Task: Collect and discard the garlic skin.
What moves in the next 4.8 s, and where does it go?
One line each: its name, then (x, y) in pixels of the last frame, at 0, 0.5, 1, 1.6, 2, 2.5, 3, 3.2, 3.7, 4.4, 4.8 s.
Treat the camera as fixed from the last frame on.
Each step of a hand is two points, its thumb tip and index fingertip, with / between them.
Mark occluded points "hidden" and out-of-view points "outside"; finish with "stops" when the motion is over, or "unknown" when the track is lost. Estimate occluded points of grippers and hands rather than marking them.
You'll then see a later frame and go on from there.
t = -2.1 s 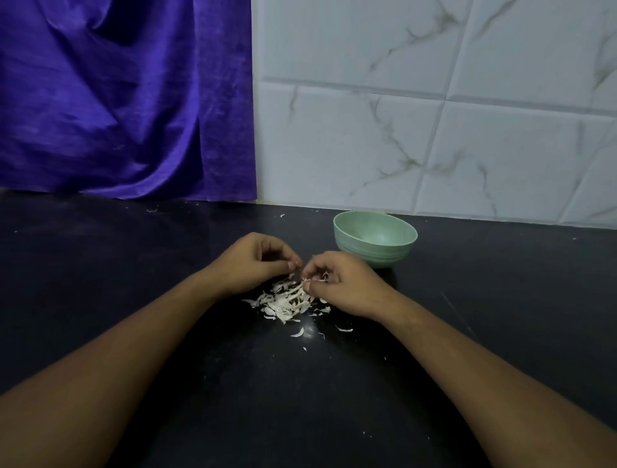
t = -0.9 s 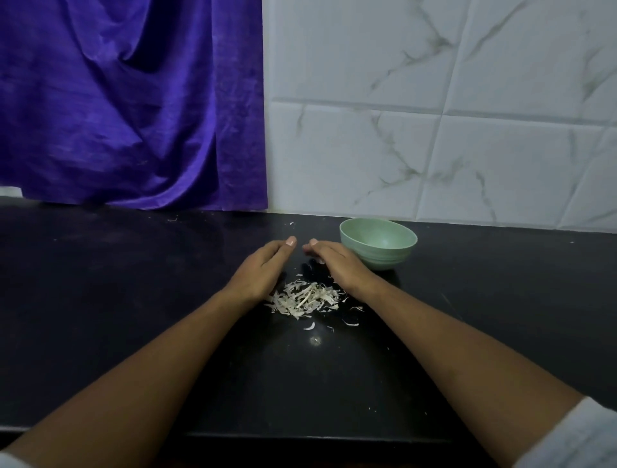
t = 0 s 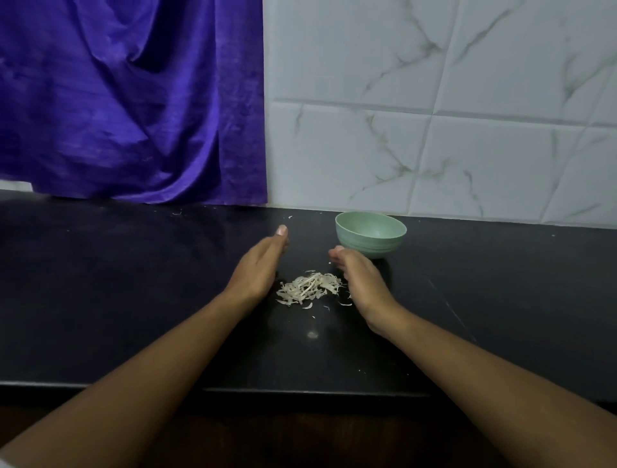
large pile of garlic skins: (310, 288) (308, 286) (308, 292) (291, 296) (324, 288) (363, 278) (568, 340) outside outside outside hidden
left hand: (284, 224)/(295, 243) (300, 220)/(315, 236) (307, 222)/(317, 241) (247, 207)/(274, 223) (263, 216)/(286, 234) (275, 218)/(297, 230) (526, 280)/(560, 293) outside outside outside outside
right hand: (337, 247)/(324, 254) (345, 233)/(326, 242) (327, 242)/(302, 262) (267, 307)/(278, 279) (283, 284)/(305, 290) (357, 225)/(365, 251) (572, 275)/(588, 325) outside outside outside outside

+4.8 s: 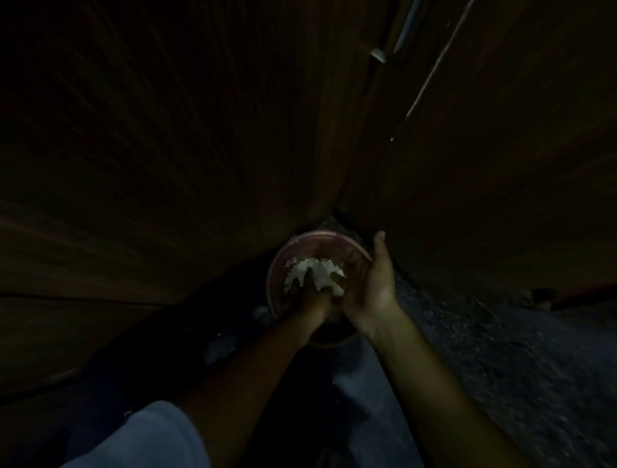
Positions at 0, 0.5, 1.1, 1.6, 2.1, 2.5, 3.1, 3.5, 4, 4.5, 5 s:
right hand: (372, 233)/(332, 249) (316, 263)/(319, 250) (318, 213)/(307, 231) unknown

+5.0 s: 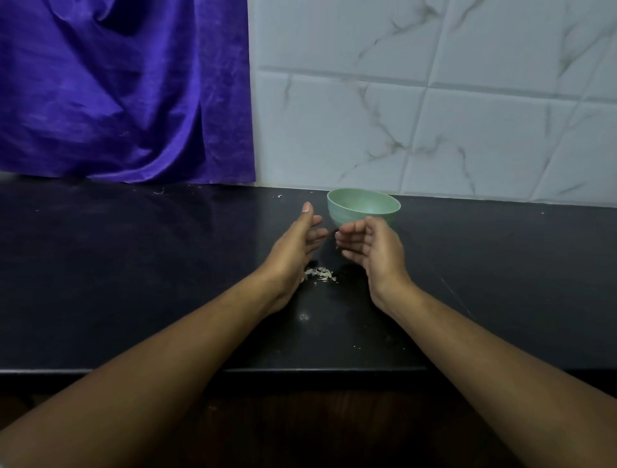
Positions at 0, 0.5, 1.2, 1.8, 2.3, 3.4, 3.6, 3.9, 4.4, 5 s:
small bunch of garlic skin scraps: (320, 275) (319, 280) (319, 280) (319, 280) (310, 281) (310, 251) (310, 246) (268, 247) (270, 258) (267, 258)
left hand: (309, 207)/(323, 220) (266, 194)/(292, 208) (290, 196)/(315, 210) (276, 196)/(301, 212) (271, 197)/(297, 213) (258, 210)/(288, 224) (253, 220)/(291, 231) (250, 233)/(287, 231) (247, 234)/(283, 229) (245, 232)/(280, 227)
right hand: (365, 223)/(341, 231) (330, 219)/(305, 236) (356, 230)/(333, 241) (343, 240)/(340, 258) (303, 236)/(319, 274) (318, 271)/(304, 279) (317, 249)/(308, 245) (282, 240)/(266, 244) (271, 238)/(258, 240) (269, 234)/(260, 230)

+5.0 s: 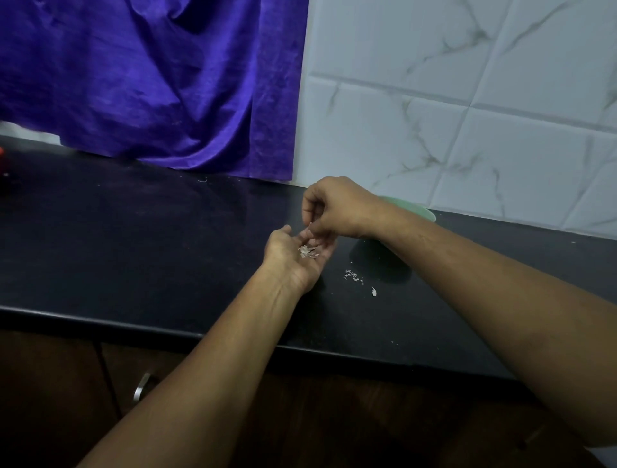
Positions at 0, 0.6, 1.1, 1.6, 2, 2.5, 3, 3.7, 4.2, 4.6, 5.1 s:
right hand: (316, 230)/(309, 225) (316, 227)/(300, 228) (362, 274)/(356, 256) (350, 265)/(356, 268) (370, 265)/(349, 266) (372, 267)/(348, 269) (356, 268)/(346, 270) (355, 259)/(341, 262) (351, 273)/(351, 276) (355, 266)/(358, 273) (340, 234)/(336, 235)

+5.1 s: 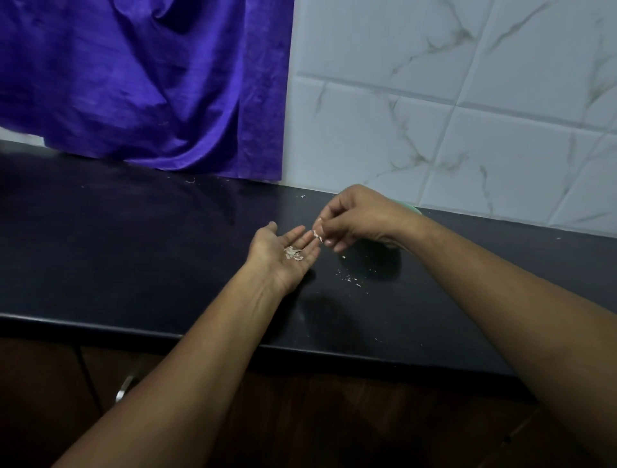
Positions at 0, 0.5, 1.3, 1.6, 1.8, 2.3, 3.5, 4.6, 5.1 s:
small bunch of garlic skin scraps: (294, 253) (294, 252) (292, 251) (288, 252) (290, 250) (286, 249) (271, 245) (277, 246) (278, 247)
left hand: (277, 224)/(311, 230) (275, 223)/(312, 226) (275, 222)/(310, 226) (272, 224)/(304, 227) (273, 222)/(305, 225) (271, 221)/(304, 225) (252, 219)/(284, 220) (259, 218)/(294, 222) (260, 218)/(294, 222)
right hand: (325, 233)/(321, 234) (302, 229)/(298, 225) (307, 228)/(297, 226) (351, 232)/(340, 232) (368, 271)/(367, 252) (349, 286)/(335, 270) (336, 262)/(336, 251) (363, 288)/(351, 267) (362, 289)/(346, 272)

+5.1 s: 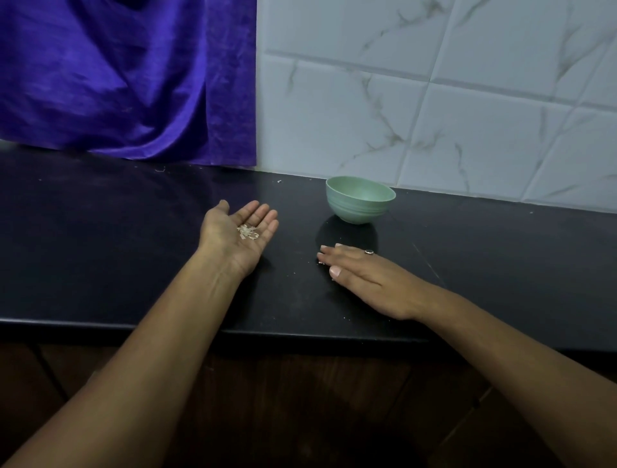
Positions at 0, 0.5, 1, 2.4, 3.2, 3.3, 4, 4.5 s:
small bunch of garlic skin scraps: (248, 233) (258, 240) (261, 243) (240, 241) stops
left hand: (227, 204)/(264, 206) (240, 210)/(275, 212) (238, 215)/(276, 216) (214, 214)/(255, 213) (209, 213)/(250, 212) stops
right hand: (333, 270)/(319, 254) (325, 276)/(315, 254) (297, 203)/(288, 219) (306, 258)/(294, 252) (302, 287)/(288, 269) (295, 291)/(281, 272) (287, 303)/(269, 280) (312, 286)/(303, 262)

